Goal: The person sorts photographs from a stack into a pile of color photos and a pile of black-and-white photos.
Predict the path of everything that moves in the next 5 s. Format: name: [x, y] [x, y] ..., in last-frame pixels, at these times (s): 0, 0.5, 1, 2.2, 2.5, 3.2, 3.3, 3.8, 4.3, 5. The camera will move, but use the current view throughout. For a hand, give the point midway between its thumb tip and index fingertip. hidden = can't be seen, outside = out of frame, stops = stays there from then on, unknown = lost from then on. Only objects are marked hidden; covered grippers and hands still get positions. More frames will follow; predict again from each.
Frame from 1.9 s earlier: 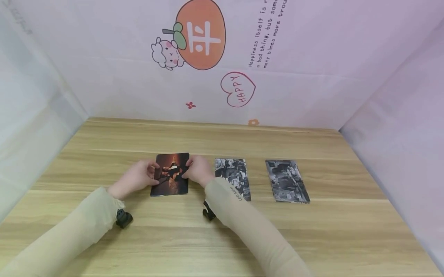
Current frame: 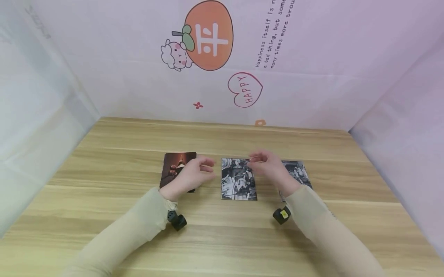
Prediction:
black-and-white photo of people: [239, 179] [239, 179] [238, 179] [237, 174] [238, 173] [264, 173] [268, 173] [285, 176] [291, 176] [293, 178]
left hand: [220, 168] [229, 174] [230, 175] [228, 173] [228, 172] [253, 172] [258, 173] [275, 174] [280, 175] [279, 180]
right hand: [253, 161] [261, 168] [259, 172] [257, 170] [258, 170] [283, 169] [287, 170] [303, 173] [308, 174] [310, 175]

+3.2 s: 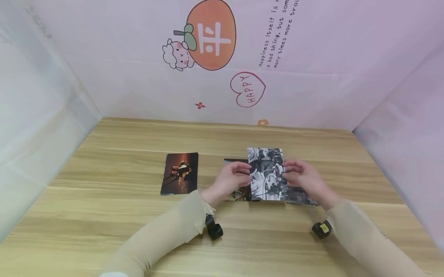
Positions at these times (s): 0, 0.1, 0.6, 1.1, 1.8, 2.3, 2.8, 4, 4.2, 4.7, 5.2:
black-and-white photo of people: [267, 174] [271, 174] [289, 177] [295, 177] [297, 180] stops
left hand: [256, 173] [261, 174] [279, 175] [283, 176] [282, 181] [285, 181] [283, 179] [259, 171] [254, 171] [237, 170] [226, 167]
right hand: [287, 170] [291, 171] [306, 174] [312, 175] [314, 176] [313, 179] [317, 172] [282, 177] [276, 178] [267, 177] [263, 176]

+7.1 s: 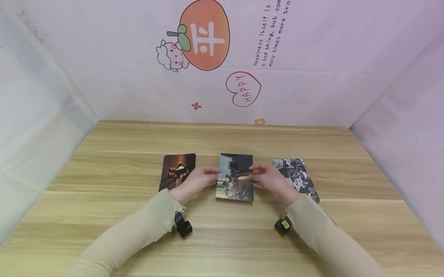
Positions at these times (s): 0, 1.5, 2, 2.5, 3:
color photo of outdoor scene with blue sky: [235, 177] [197, 170] [182, 171] [178, 173] [177, 174]
left hand: [224, 174] [184, 170] [170, 172] [168, 174] [168, 176]
right hand: [254, 174] [217, 165] [201, 165] [195, 168] [194, 171]

